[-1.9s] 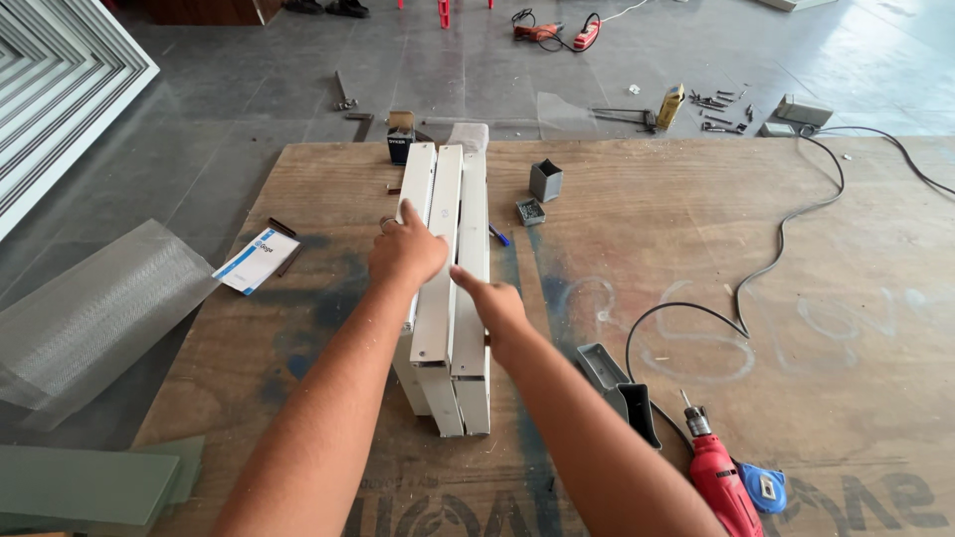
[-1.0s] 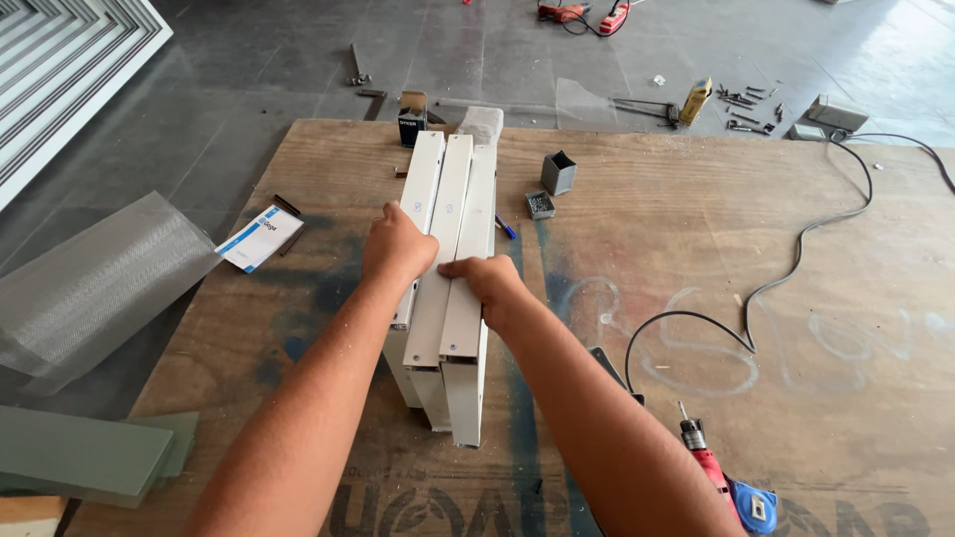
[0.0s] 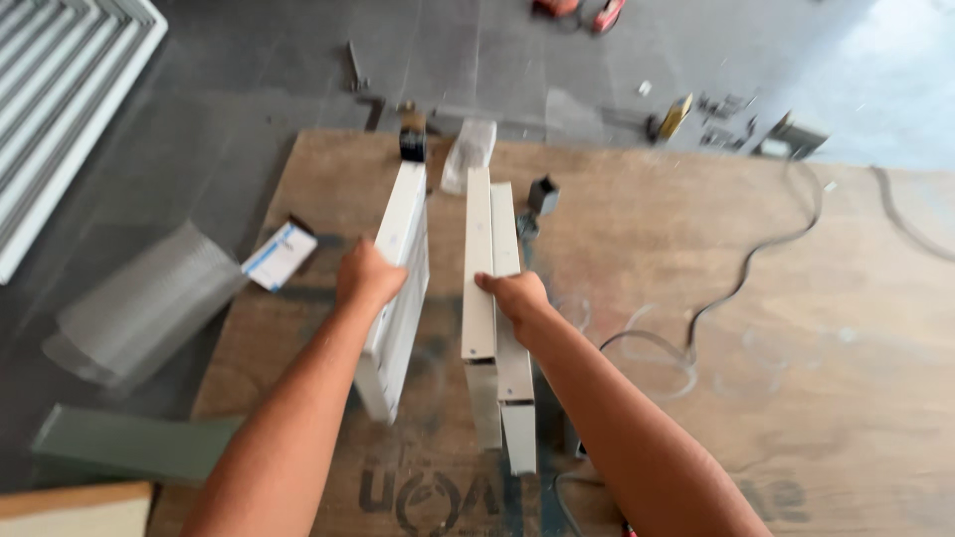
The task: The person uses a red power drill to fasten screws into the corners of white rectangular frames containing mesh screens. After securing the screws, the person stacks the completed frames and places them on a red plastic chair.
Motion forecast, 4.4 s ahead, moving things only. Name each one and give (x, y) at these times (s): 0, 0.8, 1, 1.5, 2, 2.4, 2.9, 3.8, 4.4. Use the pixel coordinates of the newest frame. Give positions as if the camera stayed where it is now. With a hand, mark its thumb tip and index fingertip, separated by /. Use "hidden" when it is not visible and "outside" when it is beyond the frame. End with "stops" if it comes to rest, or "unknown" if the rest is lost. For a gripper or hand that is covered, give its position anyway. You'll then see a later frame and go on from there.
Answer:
white mesh screen frame: (397, 288) outside outside outside outside outside outside outside outside
white mesh screen frame: (479, 291) outside outside outside outside outside outside outside outside
white mesh screen frame: (512, 321) outside outside outside outside outside outside outside outside
left hand: (397, 264)/(377, 243) outside outside outside outside outside outside outside outside
right hand: (471, 275)/(481, 291) outside outside outside outside outside outside outside outside

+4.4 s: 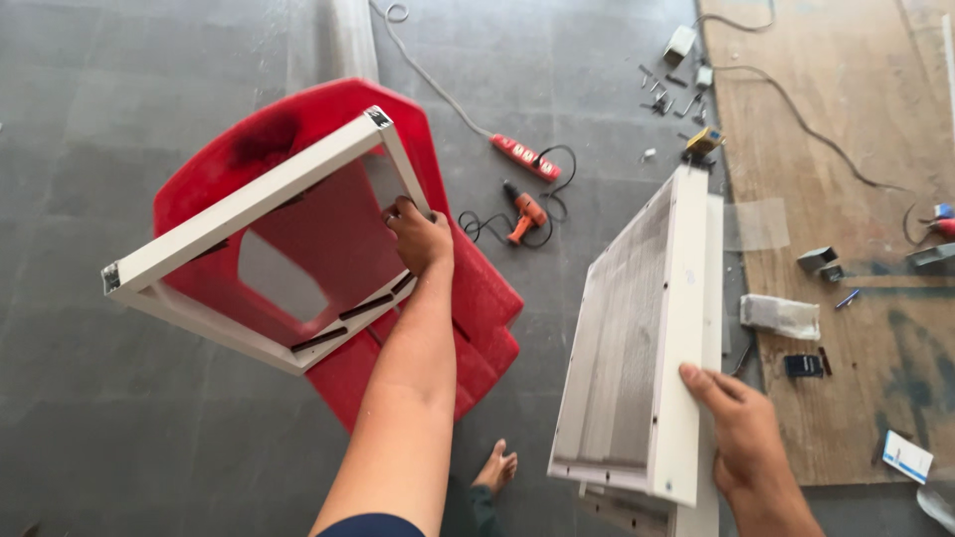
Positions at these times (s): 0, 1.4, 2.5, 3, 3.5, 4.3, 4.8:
white mesh screen frame: (276, 246) (321, 206) (315, 189) stops
white mesh screen frame: (634, 343) (636, 290) (422, 285) (403, 256) (356, 252) (335, 225) (339, 235)
white mesh screen frame: (701, 380) (690, 328) (442, 336) (469, 347) (456, 338) (374, 289) (398, 271)
left hand: (433, 214)/(404, 203) (252, 239)/(196, 238) (374, 294)/(359, 275) (339, 285)/(324, 246) (295, 253)/(282, 218) (271, 276)/(258, 231) (292, 241)/(276, 193)
right hand: (687, 371)/(681, 375) (655, 300)/(651, 307) (391, 305)/(389, 313) (447, 358)/(487, 349) (447, 343)/(466, 327) (344, 274)/(369, 260) (459, 255)/(461, 253)

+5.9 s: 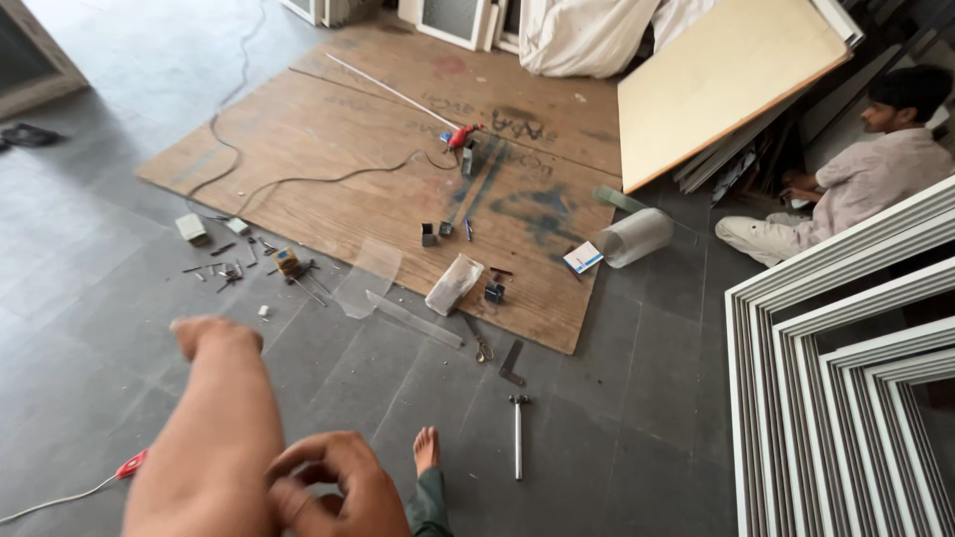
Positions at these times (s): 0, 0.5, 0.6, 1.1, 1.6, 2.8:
blue tape measure: (446, 137) (446, 137) (446, 137) (446, 137) (446, 137) (431, 158)
blue pen: (469, 228) (469, 228) (469, 228) (469, 228) (469, 228) (458, 265)
left hand: (234, 335)/(219, 333) (278, 218)/(294, 232) (304, 196)/(319, 208) (346, 155)/(361, 165) (357, 168)/(366, 169) (454, 259)/(461, 262)
right hand: (289, 497)/(290, 480) (354, 236)/(344, 244) (385, 195)/(377, 196) (484, 91)/(474, 103) (469, 71)/(465, 81) (428, 163)/(426, 152)

